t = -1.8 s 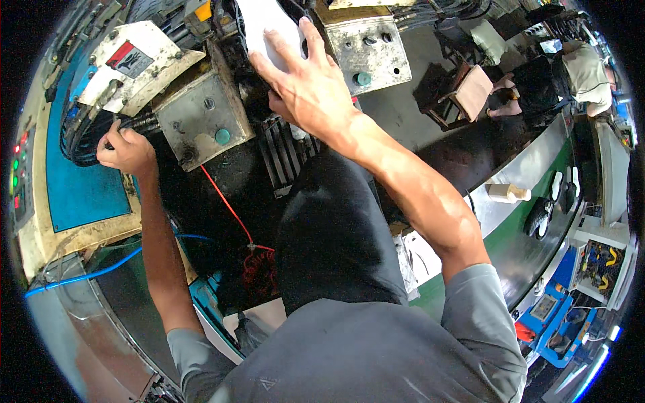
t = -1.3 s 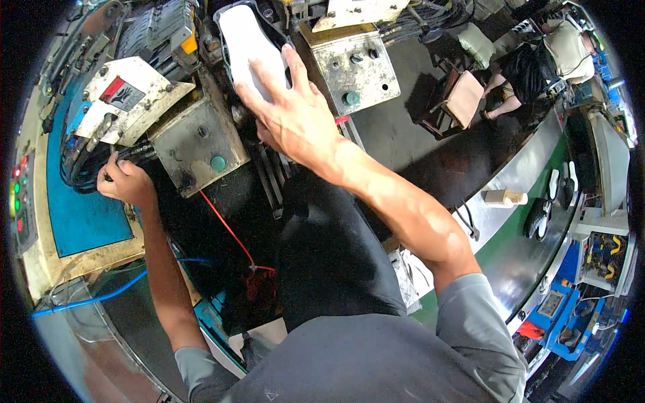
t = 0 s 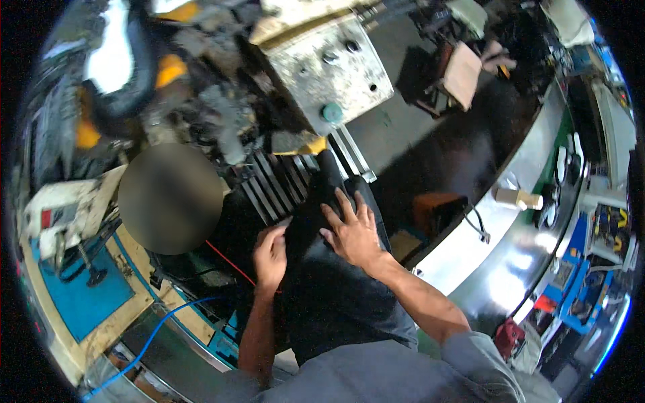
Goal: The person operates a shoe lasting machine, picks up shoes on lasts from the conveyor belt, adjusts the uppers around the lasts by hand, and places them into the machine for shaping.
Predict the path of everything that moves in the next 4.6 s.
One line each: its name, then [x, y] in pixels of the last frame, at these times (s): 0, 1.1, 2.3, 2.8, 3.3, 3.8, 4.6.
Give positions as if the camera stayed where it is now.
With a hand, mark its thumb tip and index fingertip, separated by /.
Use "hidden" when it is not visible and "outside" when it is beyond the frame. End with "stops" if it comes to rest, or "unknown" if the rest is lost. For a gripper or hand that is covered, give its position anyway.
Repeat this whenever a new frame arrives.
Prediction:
black shoe on a last with white insole: [119, 60] [119, 60] [119, 60] [119, 60] [119, 60] [119, 60] [171, 208]
yellow foot pedal: [299, 144] [294, 164] [286, 160] stops
left hand: [279, 238]/[283, 229] [283, 174]/[281, 169] [190, 282]/[185, 272] [94, 253]/[80, 251] [106, 254]/[95, 246] [111, 224]/[106, 206] [142, 202]/[152, 158]
right hand: [326, 230]/[330, 205] [338, 219]/[344, 209] [327, 213]/[333, 197] [318, 213]/[325, 196] [290, 212]/[296, 197] [303, 213]/[307, 195] [312, 240]/[302, 209]

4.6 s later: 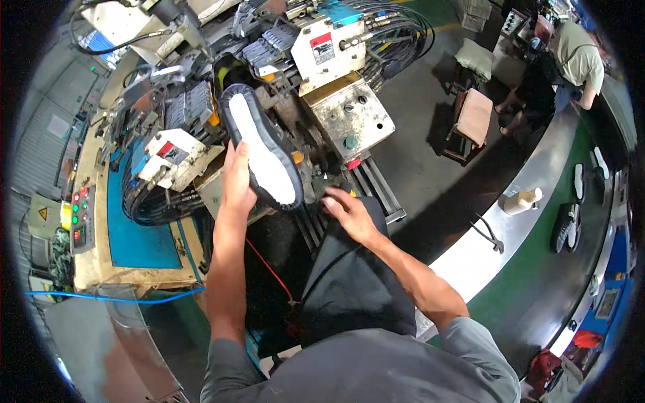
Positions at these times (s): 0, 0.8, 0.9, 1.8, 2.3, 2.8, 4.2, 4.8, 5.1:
black shoe on a last with white insole: [258, 141] [304, 249] [311, 255] [347, 264] [258, 296] [184, 330] hidden hidden hidden
black laced shoe on a last with white insole: [563, 228] [563, 228] [563, 228] [563, 228] [563, 228] [563, 228] [563, 228] [563, 228] [551, 237]
left hand: [244, 139]/[251, 130] [261, 262]/[265, 210] [280, 281]/[273, 213] [323, 325]/[287, 249] [272, 318]/[271, 287] [212, 335]/[190, 336] [396, 268]/[407, 261] [352, 232]/[360, 228] [298, 254]/[302, 257]
right hand: [329, 204]/[326, 189] [349, 268]/[341, 220] [365, 264]/[349, 221] [359, 257]/[358, 221] [302, 320]/[292, 292] [358, 272]/[358, 261] [451, 362]/[453, 366] [534, 280]/[547, 274] [544, 257]/[550, 256]

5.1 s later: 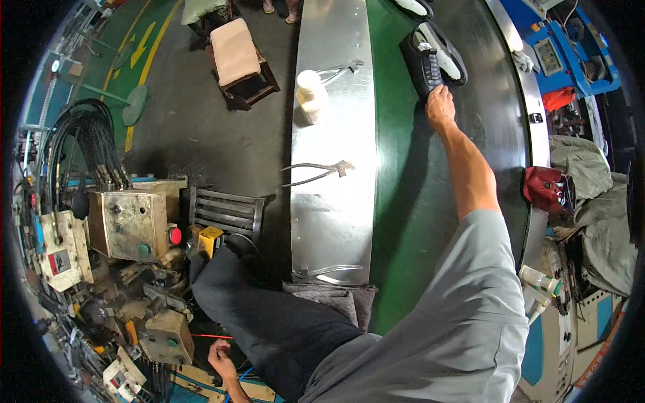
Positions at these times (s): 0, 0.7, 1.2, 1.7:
black laced shoe on a last with white insole: [421, 66] [434, 155] [370, 263] [219, 360]
left hand: [219, 345]/[223, 343] [217, 325]/[220, 320] [250, 309]/[242, 291] [225, 351]/[216, 332]
right hand: [433, 96]/[440, 87] [426, 192]/[439, 182] [374, 242]/[396, 214] [236, 337]/[231, 314]

